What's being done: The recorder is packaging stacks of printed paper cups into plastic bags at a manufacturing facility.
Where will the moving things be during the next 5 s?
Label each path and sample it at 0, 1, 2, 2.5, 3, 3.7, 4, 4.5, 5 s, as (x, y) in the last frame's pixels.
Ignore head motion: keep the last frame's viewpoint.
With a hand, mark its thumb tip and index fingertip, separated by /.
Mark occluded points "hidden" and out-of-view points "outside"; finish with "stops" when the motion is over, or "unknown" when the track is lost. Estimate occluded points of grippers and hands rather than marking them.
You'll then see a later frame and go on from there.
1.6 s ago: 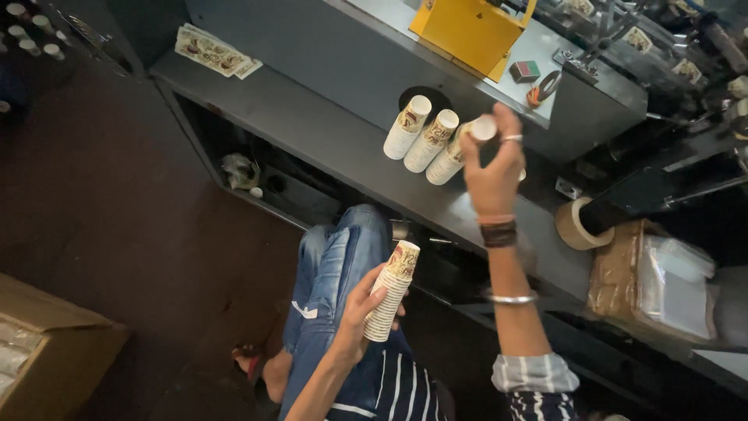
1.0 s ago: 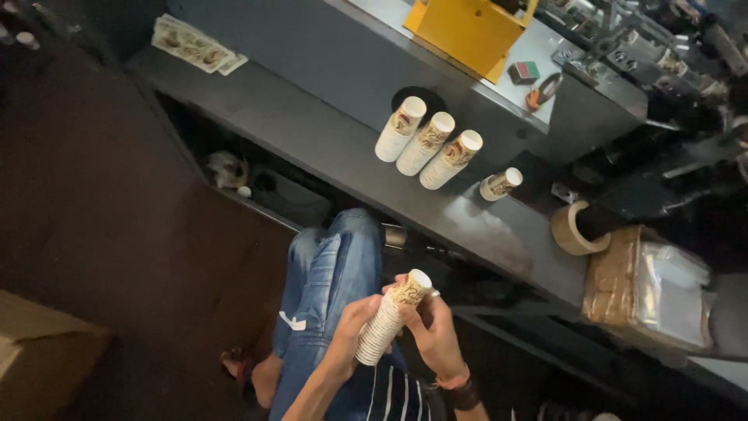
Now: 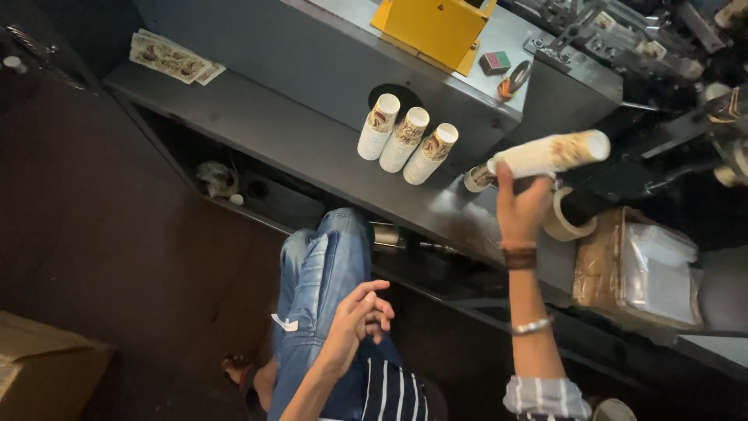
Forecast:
tall stack of printed paper cups: (549, 154) (420, 268) (459, 170) (459, 170) (459, 170) (503, 178) (474, 190) (531, 196) (482, 212)
short stack of printed paper cups: (479, 177) (371, 305) (381, 291) (504, 178) stops
left hand: (369, 292)/(386, 284) (362, 283)/(386, 280) (359, 283)/(385, 275) (364, 284)/(384, 276) (376, 293)/(392, 284) (378, 295)/(392, 289) stops
right hand: (497, 170)/(520, 162) (393, 297)/(402, 267) (416, 275)/(408, 259) (460, 228)/(505, 212) (456, 178)/(491, 153) (491, 185)/(507, 161) (466, 192)/(487, 169) (509, 204)/(532, 189) (461, 224)/(490, 217)

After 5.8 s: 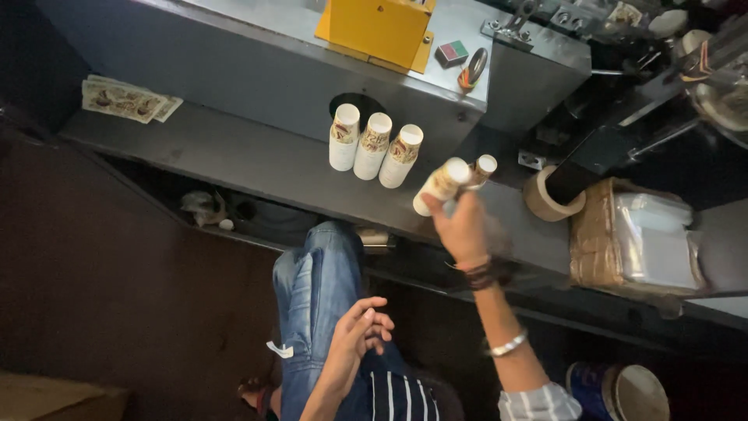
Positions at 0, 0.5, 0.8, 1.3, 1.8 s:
right hand: (427, 199)/(449, 179) (523, 238)/(545, 214) (625, 253)/(640, 242) (624, 253)/(640, 247) (671, 253)/(658, 248)

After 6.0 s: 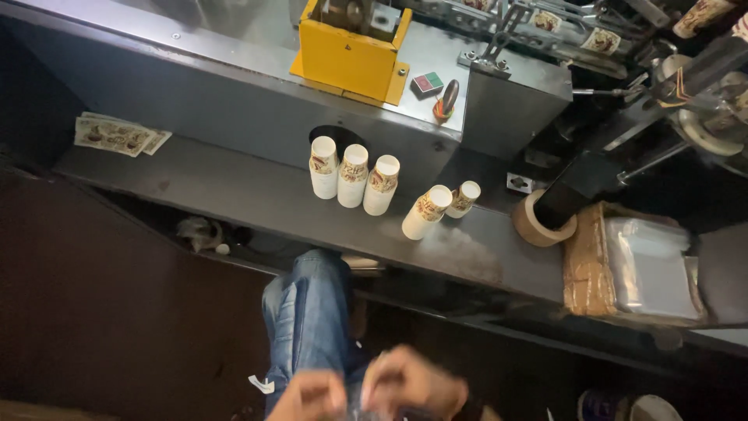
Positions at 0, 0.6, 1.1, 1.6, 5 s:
clear plastic bag: (354, 410) (399, 206) (343, 391) hidden hidden
left hand: (346, 380)/(340, 391) (388, 245)/(401, 242) (362, 339)/(358, 342) (297, 375)/(305, 368) (266, 391)/(276, 384)
right hand: (376, 380)/(374, 388) (427, 218)/(426, 208) unknown

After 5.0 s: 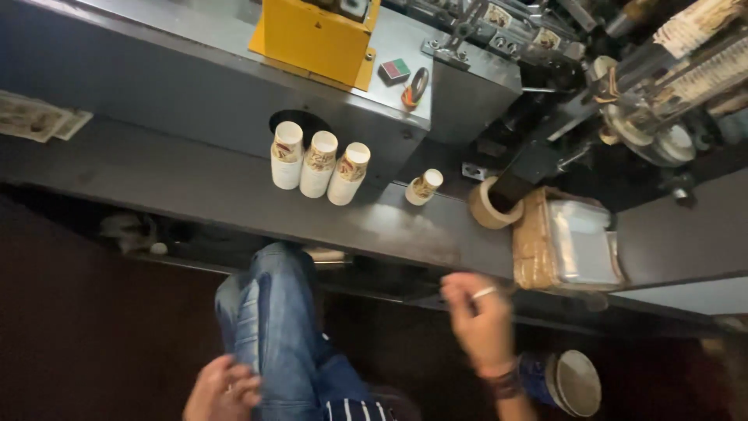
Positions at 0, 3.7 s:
clear plastic bag: (581, 240) (287, 382)
left hand: (236, 389)/(246, 381) (253, 407)/(257, 391)
right hand: (451, 285)/(451, 282) (331, 340)/(328, 359)

